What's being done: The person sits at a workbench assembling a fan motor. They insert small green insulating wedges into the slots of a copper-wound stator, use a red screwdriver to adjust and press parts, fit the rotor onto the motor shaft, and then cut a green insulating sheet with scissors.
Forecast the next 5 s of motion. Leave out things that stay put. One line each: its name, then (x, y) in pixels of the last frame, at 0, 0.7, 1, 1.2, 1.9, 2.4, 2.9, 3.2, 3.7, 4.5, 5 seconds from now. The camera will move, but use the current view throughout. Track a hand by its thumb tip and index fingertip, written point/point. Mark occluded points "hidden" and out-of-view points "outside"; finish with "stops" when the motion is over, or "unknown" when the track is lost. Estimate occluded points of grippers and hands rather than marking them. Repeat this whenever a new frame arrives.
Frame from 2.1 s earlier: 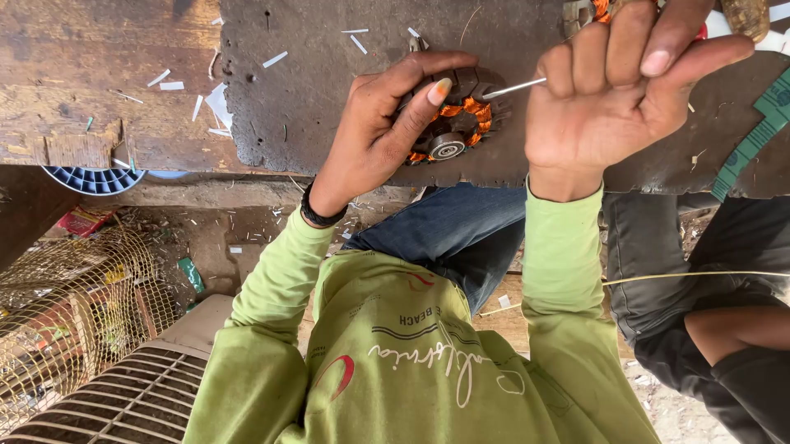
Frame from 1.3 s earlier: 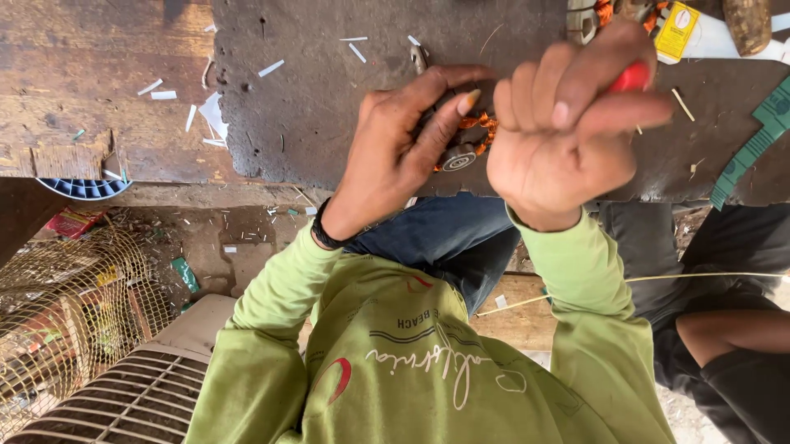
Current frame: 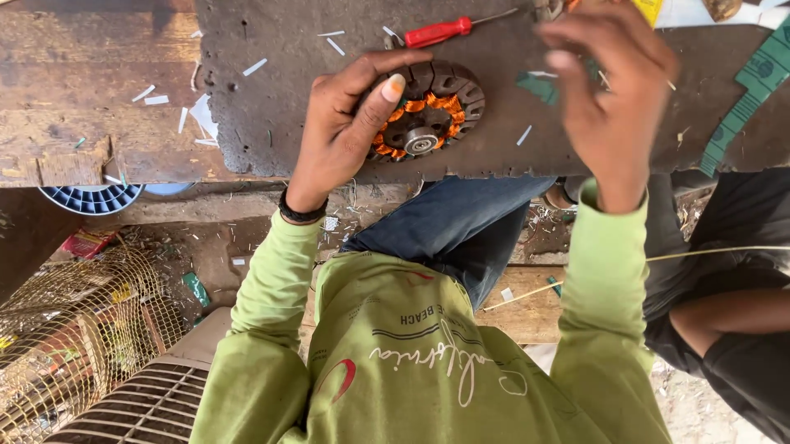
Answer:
copper-wound stator with shaft: (426, 113) (437, 114) (448, 115) (444, 117) (427, 122) stops
small green insulating wedge: hidden (517, 138) (501, 171) (502, 176) (481, 71) (480, 79) (482, 78) (485, 79) (478, 90) (475, 87) (467, 91)
left hand: (400, 83)/(420, 58) (437, 24)/(444, 52) (459, 13)/(465, 35) (454, 20)/(453, 51) (470, 86)/(461, 69) (468, 80)/(457, 72) (474, 85)/(463, 73) (473, 87)/(464, 73) (472, 101)/(463, 86) (470, 90)/(461, 76) (462, 91)/(457, 86)
right hand: (559, 47)/(552, 31) (509, 167)/(519, 143) (506, 177)/(507, 173) (514, 176)/(501, 163) (489, 76)/(498, 58) (481, 81)/(488, 71) (483, 76)/(497, 64) (483, 77)/(497, 65) (474, 82)/(490, 78) (479, 73)/(487, 79) (458, 93)/(481, 60)

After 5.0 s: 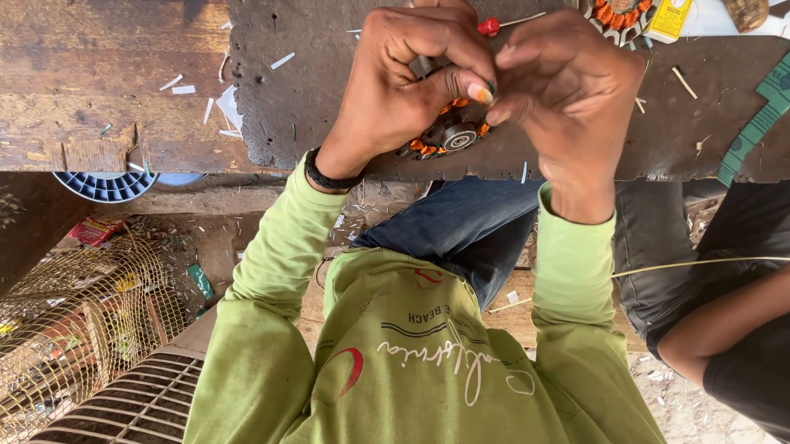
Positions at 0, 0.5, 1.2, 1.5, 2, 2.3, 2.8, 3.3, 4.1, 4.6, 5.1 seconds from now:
copper-wound stator with shaft: (453, 118) (453, 118) (457, 118) (453, 123) (450, 122) (447, 125) (437, 125) (443, 125) (452, 149) stops
small green insulating wedge: (491, 88) (489, 95) (486, 105) (483, 107) (477, 109) (470, 107) hidden hidden (461, 162) (465, 166) (459, 161)
left hand: (486, 88)/(481, 82) (502, 73)/(481, 51) (480, 31)/(474, 42) (481, 32)/(474, 43) (481, 30)/(465, 59) (483, 29)/(474, 51) (463, 33)/(455, 62) (483, 22)/(469, 37) (458, 178)/(459, 129) (460, 174)/(459, 139) (446, 172)/(451, 134)
right hand: (482, 88)/(507, 57) (499, 65)/(505, 52) (510, 91)/(505, 88) (503, 91)/(501, 91) (500, 91)/(495, 93) (484, 98)/(482, 98) (491, 106)/(472, 100) (484, 106)/(479, 100) (455, 176)/(484, 130) (462, 161)/(482, 130) (470, 157)/(487, 155)

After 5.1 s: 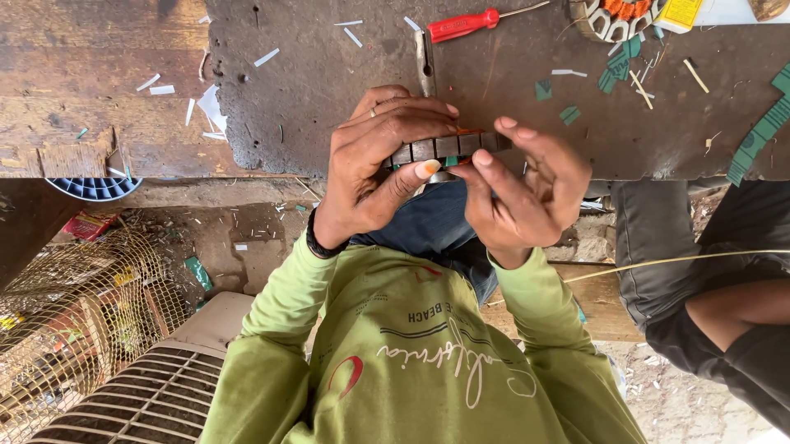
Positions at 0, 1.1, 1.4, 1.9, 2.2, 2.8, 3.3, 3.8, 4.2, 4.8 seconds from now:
copper-wound stator with shaft: (442, 148) (437, 163) (442, 173) (444, 170) (442, 168) (438, 119) (428, 112) (422, 113) (435, 113) (438, 115)
red screwdriver: (479, 22) (479, 22) (479, 22) (479, 22) (479, 22) (479, 22) (479, 22) (479, 22) (451, 31) (534, 217)
small green insulating wedge: (452, 160) (446, 176) hidden hidden hidden (446, 121) (440, 111) (434, 101) (439, 97) (440, 103)
left hand: (437, 173)/(443, 132) (432, 185)/(443, 147) (440, 200)/(453, 157) (444, 195)/(449, 152) (442, 190)/(449, 146) (430, 145)/(435, 89) (417, 136)/(424, 78) (406, 139)/(416, 74) (440, 112)/(424, 73) (414, 86)/(422, 75)
right hand: (464, 154)/(482, 153) (439, 182)/(466, 136) (446, 170)/(471, 155) (452, 164)/(471, 152) (447, 178)/(470, 144) (441, 115)/(489, 83) (468, 101)/(446, 99) (452, 129)/(462, 89) (472, 49)/outside (503, 212)/(524, 187)

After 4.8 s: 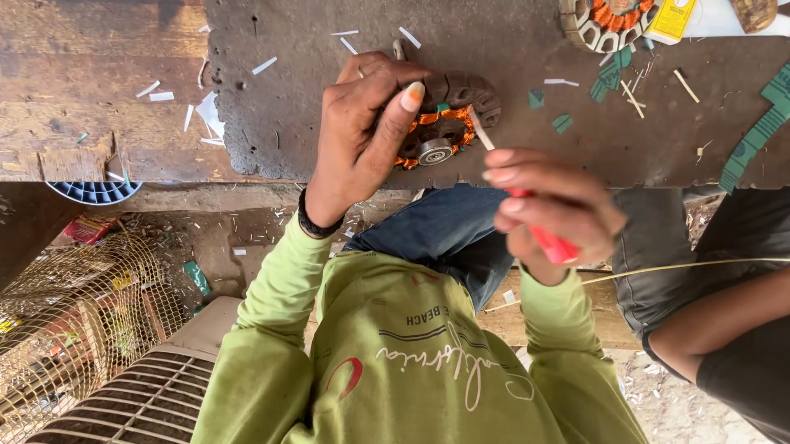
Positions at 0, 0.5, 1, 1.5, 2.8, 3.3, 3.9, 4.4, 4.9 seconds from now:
copper-wound stator with shaft: (439, 118) (438, 119) (436, 123) (417, 126) (418, 127) (420, 138) (432, 123) stops
red screwdriver: (533, 216) (492, 216) (525, 167) (613, 185) (545, 34) (572, 142) (664, 48) (617, 67) (611, 53)
small green insulating wedge: (442, 107) (439, 107) (445, 110) (409, 114) hidden hidden hidden hidden hidden
left hand: (417, 91)/(424, 80) (417, 91)/(423, 75) (424, 96)/(426, 84) (388, 103)/(394, 96) (432, 81)/(411, 96) (443, 101)/(432, 102) (431, 84)/(432, 85) (443, 89)/(458, 60) (442, 89)/(459, 63)
right hand: (503, 214)/(524, 189) (465, 194)/(475, 202) (501, 158)/(507, 155) (606, 163)/(621, 161) (528, 65)/(508, 70) (547, 145)/(582, 136) (733, 68)/(667, 71) (752, 57)/(640, 83) (737, 21)/(633, 69)

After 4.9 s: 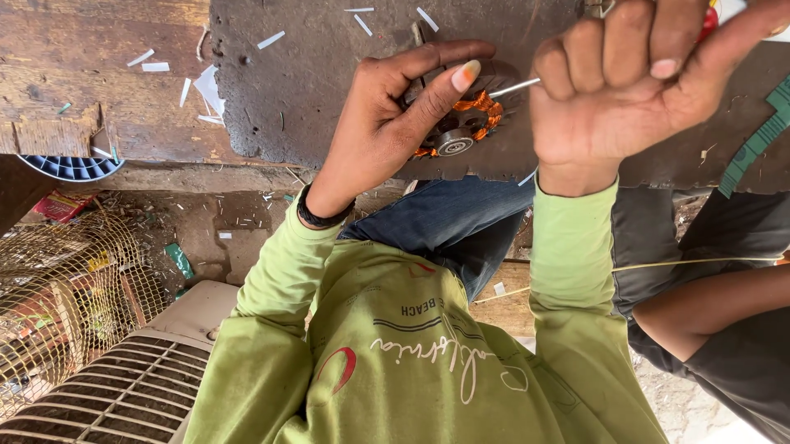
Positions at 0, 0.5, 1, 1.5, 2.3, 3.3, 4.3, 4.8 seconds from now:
copper-wound stator with shaft: (457, 113) (467, 118) (466, 115) (456, 112) (476, 106) (479, 112) stops
red screwdriver: (636, 49) (640, 59) (648, 75) (578, 60) (485, 41) hidden hidden hidden
small green insulating wedge: (555, 90) (555, 90) (555, 90) (555, 90) (555, 90) (543, 205) (540, 84) (543, 87)
left hand: (467, 76)/(484, 50) (486, 74)/(490, 51) (488, 85)/(492, 64) (442, 84)/(453, 70) (473, 66)/(487, 54) (500, 31)/(489, 34) (516, 83)/(508, 73) (513, 93)/(512, 84)
right hand: (765, 22)/(657, 66) (694, 19)/(635, 66) (617, 65)/(584, 95) outside/(655, 24) (598, 126)/(590, 118) (514, 174)/(507, 165) (534, 85)/(535, 72) (525, 89)/(536, 75)

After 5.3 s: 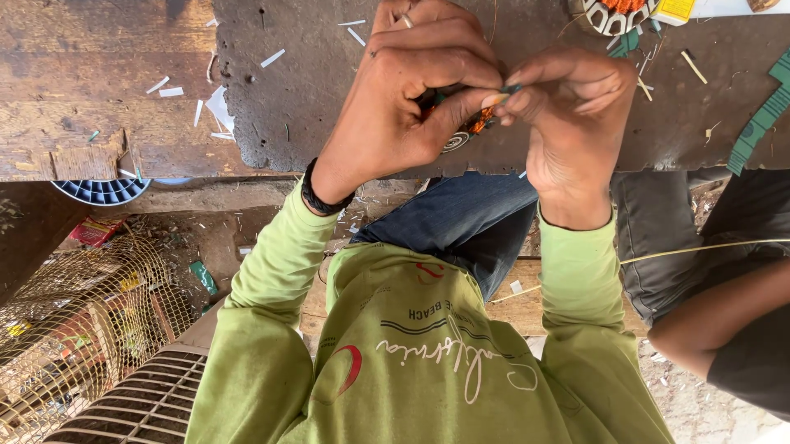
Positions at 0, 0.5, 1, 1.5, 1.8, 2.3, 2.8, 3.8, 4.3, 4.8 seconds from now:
copper-wound stator with shaft: (453, 116) (453, 116) (453, 116) (453, 116) (453, 116) (453, 116) (458, 110) (442, 118) (433, 119) (428, 124)
small green insulating wedge: (510, 90) (507, 96) (498, 103) (505, 98) (504, 95) (504, 92) (504, 89) (470, 92) (459, 91) hidden
left hand: (493, 107)/(487, 96) (502, 112)/(495, 90) (501, 114)/(484, 92) (507, 106)/(500, 89) (502, 106)/(487, 93) (496, 70)/(489, 64) (472, 30)/(477, 44) (482, 33)/(464, 63) (482, 38)/(478, 49) (479, 45)/(469, 65)
right hand: (506, 90)/(520, 79) (502, 93)/(518, 84) (506, 88)/(513, 88) (493, 100)/(518, 86) (495, 86)/(534, 45) (510, 60)/(510, 53) (521, 75)/(521, 71) (491, 87)/(503, 83) (480, 88)/(496, 83) (503, 92)/(485, 86)

